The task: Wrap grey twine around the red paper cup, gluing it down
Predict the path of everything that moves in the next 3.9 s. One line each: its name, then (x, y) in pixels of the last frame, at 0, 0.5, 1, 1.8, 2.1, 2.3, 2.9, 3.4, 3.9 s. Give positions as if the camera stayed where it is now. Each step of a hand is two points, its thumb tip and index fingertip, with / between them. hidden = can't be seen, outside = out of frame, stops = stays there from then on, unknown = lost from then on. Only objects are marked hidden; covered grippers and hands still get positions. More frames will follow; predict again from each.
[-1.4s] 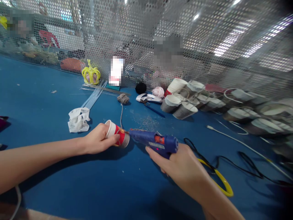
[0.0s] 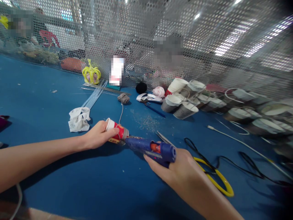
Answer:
red paper cup: (117, 131) (118, 134) (118, 135) (117, 134) (117, 134) (117, 134) (120, 143) (120, 144) (121, 146)
blue hot glue gun: (152, 149) (157, 141) (154, 138) (159, 119) (160, 116) (155, 116) (161, 120) stops
grey twine: (122, 113) (122, 113) (122, 113) (122, 113) (122, 113) (122, 113) (121, 115) (141, 115) (139, 116)
left hand: (120, 130)/(123, 138) (120, 135)/(118, 144) (120, 139)/(114, 148) (119, 133)/(113, 142) (119, 133)/(113, 141) (118, 133)/(112, 141) (121, 146)/(112, 156) (123, 142)/(119, 149) (123, 149)/(119, 153)
right hand: (148, 152)/(154, 162) (152, 146)/(158, 157) (148, 144)/(156, 156) (157, 124)/(157, 129) (159, 117)/(162, 127) (156, 117)/(158, 123) (118, 128)/(115, 130) (136, 119)/(136, 125) (136, 118)/(137, 126)

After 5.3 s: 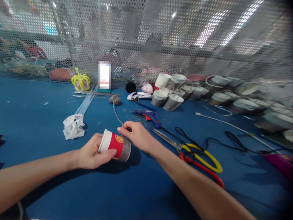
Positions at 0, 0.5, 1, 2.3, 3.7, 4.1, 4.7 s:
red paper cup: (115, 145) (114, 146) (115, 146) (110, 132) (114, 144) (116, 145) (115, 140)
left hand: (116, 151)/(115, 157) (115, 150)/(114, 158) (116, 150)/(112, 158) (111, 126)/(115, 129) (118, 140)/(110, 149) (119, 146)/(113, 155) (119, 138)/(117, 143)
right hand: (118, 128)/(124, 135) (117, 130)/(122, 137) (116, 131)/(121, 137) (113, 137)/(124, 137) (128, 137)/(113, 138) (123, 137)/(117, 134) (116, 155)/(116, 132)

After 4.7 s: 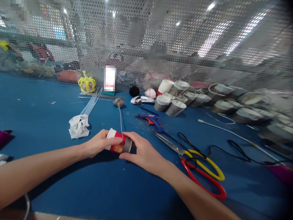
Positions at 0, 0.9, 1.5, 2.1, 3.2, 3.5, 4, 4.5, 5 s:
red paper cup: (119, 142) (119, 144) (117, 141) (116, 137) stops
blue hot glue gun: (152, 119) (149, 118) (157, 110) (150, 135) (147, 139) (147, 139) (146, 142) (145, 143) (144, 145)
left hand: (123, 140)/(120, 145) (122, 141)/(121, 147) (119, 138)/(117, 146) (117, 134)/(117, 141) (119, 133)/(121, 140) (118, 133)/(122, 140) (118, 133)/(122, 139) (118, 133)/(123, 140) (118, 134)/(120, 140)
right hand: (119, 156)/(120, 134) (154, 120)/(153, 118) (153, 121)/(154, 120) (146, 142)/(160, 153) (146, 145)/(155, 154) (144, 146)/(154, 153) (145, 147)/(152, 154) (145, 149)/(152, 155) (146, 151)/(152, 157)

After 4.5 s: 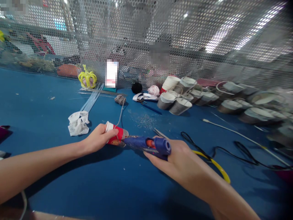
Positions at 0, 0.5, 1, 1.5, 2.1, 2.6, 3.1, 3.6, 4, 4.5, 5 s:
blue hot glue gun: (148, 145) (147, 146) (147, 146) (145, 148) (150, 141) (151, 136) (151, 135) (151, 135) (151, 137) (160, 122) (160, 114)
left hand: (119, 132)/(124, 139) (119, 133)/(121, 139) (119, 132)/(122, 138) (120, 132)/(121, 138) (119, 131)/(125, 138) (119, 132)/(120, 141) (119, 132)/(121, 140) (119, 133)/(120, 141) (119, 133)/(115, 143) (118, 132)/(114, 141) (119, 133)/(116, 143)
right hand: (148, 150)/(155, 157) (148, 152)/(155, 159) (148, 152)/(152, 158) (147, 152)/(149, 158) (150, 146)/(159, 155) (149, 142)/(156, 149) (149, 142)/(160, 151) (147, 141)/(159, 150) (148, 143)/(159, 152) (153, 129)/(160, 138) (155, 118)/(156, 124)

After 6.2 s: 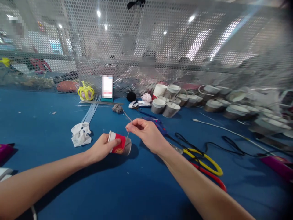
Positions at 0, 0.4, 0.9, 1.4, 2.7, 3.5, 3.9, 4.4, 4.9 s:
red paper cup: (119, 144) (120, 147) (122, 149) (122, 149) (121, 150) (121, 150) (121, 150) (122, 149) (121, 146)
grey twine: (129, 118) (132, 118) (129, 122) (127, 123) (125, 123) (125, 123) (125, 123) (123, 123) (122, 122)
left hand: (121, 140)/(120, 146) (122, 140)/(119, 146) (125, 146)/(122, 152) (123, 147)/(123, 153) (124, 146)/(122, 153) (124, 146)/(122, 152) (124, 145)/(122, 152) (124, 144)/(122, 153) (124, 140)/(123, 148)
right hand: (126, 125)/(127, 129) (130, 123)/(132, 130) (128, 126)/(130, 132) (126, 130)/(129, 136) (123, 136)/(127, 141) (123, 137)/(127, 142) (123, 137)/(127, 142) (123, 135)/(126, 142) (135, 134)/(139, 143)

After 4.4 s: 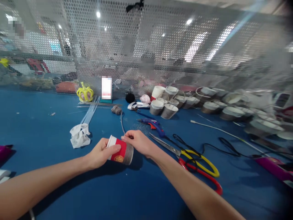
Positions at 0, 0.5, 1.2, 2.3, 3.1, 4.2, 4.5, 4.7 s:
blue hot glue gun: (154, 124) (154, 124) (154, 124) (154, 124) (154, 124) (152, 118) (150, 122) (149, 132)
left hand: (123, 146)/(121, 154) (123, 142)/(121, 149) (122, 140)/(124, 146) (119, 133)/(119, 144) (125, 143)/(119, 153) (124, 144)/(124, 152) (123, 143)/(122, 150) (122, 143)/(120, 150)
right hand: (122, 137)/(124, 143) (134, 136)/(137, 145) (129, 149)/(133, 156) (127, 155)/(131, 160) (128, 137)/(118, 144) (153, 124)/(153, 120) (146, 131)/(146, 131) (146, 141)/(148, 144)

